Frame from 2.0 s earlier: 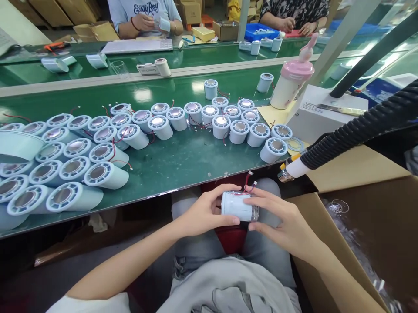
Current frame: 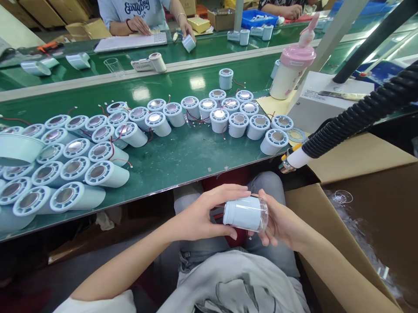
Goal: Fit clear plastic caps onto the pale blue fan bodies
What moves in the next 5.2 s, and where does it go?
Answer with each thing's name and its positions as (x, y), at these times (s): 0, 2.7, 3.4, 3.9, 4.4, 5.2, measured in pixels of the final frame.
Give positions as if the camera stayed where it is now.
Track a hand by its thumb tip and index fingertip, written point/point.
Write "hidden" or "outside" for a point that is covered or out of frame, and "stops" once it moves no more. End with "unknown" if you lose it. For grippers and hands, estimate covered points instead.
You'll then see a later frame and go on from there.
pale blue fan body: (106, 175) (182, 205) (236, 207) (247, 206) (246, 210) (256, 201)
clear plastic cap: hidden (265, 214) (250, 212) (256, 207) (257, 211) (267, 207)
left hand: (240, 243)/(253, 198) (196, 186)/(198, 190) (246, 211)/(245, 198) (250, 227)/(252, 190) (249, 234)/(253, 189) (254, 218)/(257, 182)
right hand: (253, 191)/(241, 215) (256, 219)/(244, 203) (250, 214)/(255, 224) (261, 201)/(264, 208) (259, 227)/(256, 200) (269, 220)/(268, 196)

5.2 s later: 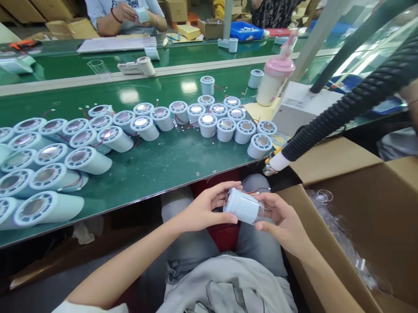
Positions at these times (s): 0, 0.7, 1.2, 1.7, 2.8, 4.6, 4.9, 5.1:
pale blue fan body: (241, 205) (250, 196) (245, 217) (243, 220) (238, 218) hidden hidden hidden
clear plastic cap: (253, 210) (260, 201) (258, 220) (255, 222) (249, 220) hidden hidden hidden
pale blue fan body: (88, 160) (88, 160) (88, 160) (88, 160) (88, 160) (58, 165) (89, 182) (129, 183)
left hand: (241, 223)/(244, 186) (253, 213)/(256, 183) (240, 248)/(255, 197) (237, 250)/(255, 200) (240, 239)/(243, 200) (99, 159)/(75, 160) (125, 186)/(108, 174) (158, 183)/(143, 176)
right hand: (255, 223)/(255, 200) (261, 215)/(262, 192) (261, 232)/(256, 206) (262, 213)/(253, 210) (255, 226)/(251, 208) unknown

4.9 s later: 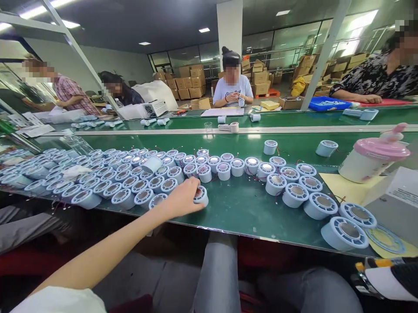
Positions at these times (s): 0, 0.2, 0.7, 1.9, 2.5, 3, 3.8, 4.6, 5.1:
pale blue fan body: (199, 196) (217, 206) (242, 205) (305, 286) (311, 303) (309, 304) (325, 281) (327, 304) outside
clear plastic cap: hidden hidden outside (321, 303) outside outside (338, 303) outside outside
left hand: (206, 204)/(200, 190) (228, 213)/(218, 202) (251, 214)/(246, 205) outside/(311, 266) outside/(324, 280) outside/(323, 282) (327, 295)/(329, 252) outside/(336, 287) outside/(334, 295)

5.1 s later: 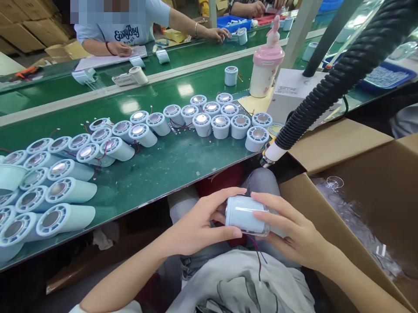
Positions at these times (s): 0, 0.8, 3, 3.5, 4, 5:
pale blue fan body: (142, 135) (142, 135) (129, 142) (145, 174) (164, 178) (234, 209)
left hand: (245, 239)/(248, 192) (243, 252)/(246, 197) (136, 137)/(127, 135) (163, 175)/(152, 163) (182, 181)/(174, 173) (239, 231)/(239, 192)
right hand: (260, 234)/(256, 211) (266, 226)/(255, 231) unknown

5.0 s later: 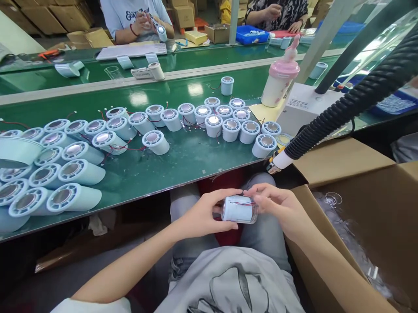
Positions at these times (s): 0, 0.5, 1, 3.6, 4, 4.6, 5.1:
pale blue fan body: (237, 209) (238, 215) (242, 220) hidden hidden hidden hidden
clear plastic cap: (248, 210) (251, 216) (255, 220) hidden hidden hidden hidden
pale blue fan body: (155, 142) (155, 142) (155, 142) (160, 145) (188, 168) (213, 221) (219, 207)
clear plastic cap: hidden hidden hidden hidden hidden (234, 201) (234, 210)
left hand: (240, 230)/(243, 193) (240, 242)/(244, 194) (240, 249)/(248, 197) (168, 142)/(158, 149) (178, 163)/(189, 166) (220, 192)/(223, 209) (231, 223)/(228, 198)
right hand: (253, 200)/(258, 213) (253, 233)/(250, 210) (257, 230)/(250, 206) unknown

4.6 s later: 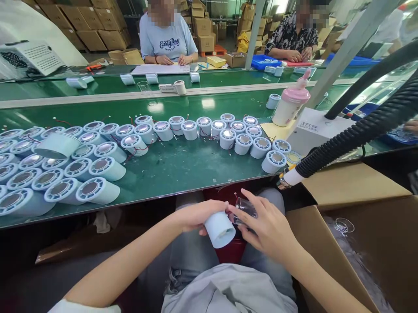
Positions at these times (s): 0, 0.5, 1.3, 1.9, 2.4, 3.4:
pale blue fan body: (220, 229) (228, 215) (234, 224) (238, 232) (236, 233) (239, 230)
clear plastic cap: (244, 211) (243, 220) (247, 225) (251, 232) stops
left hand: (231, 200)/(231, 218) (240, 232)/(238, 207) (237, 248)/(243, 204) (238, 262)/(245, 209) (234, 263)/(245, 212) (242, 251)/(243, 208)
right hand: (248, 219)/(232, 206) (244, 222)/(247, 229) (249, 241)/(247, 221) (254, 235)/(248, 217) (253, 216)/(247, 220) (253, 256)/(250, 223)

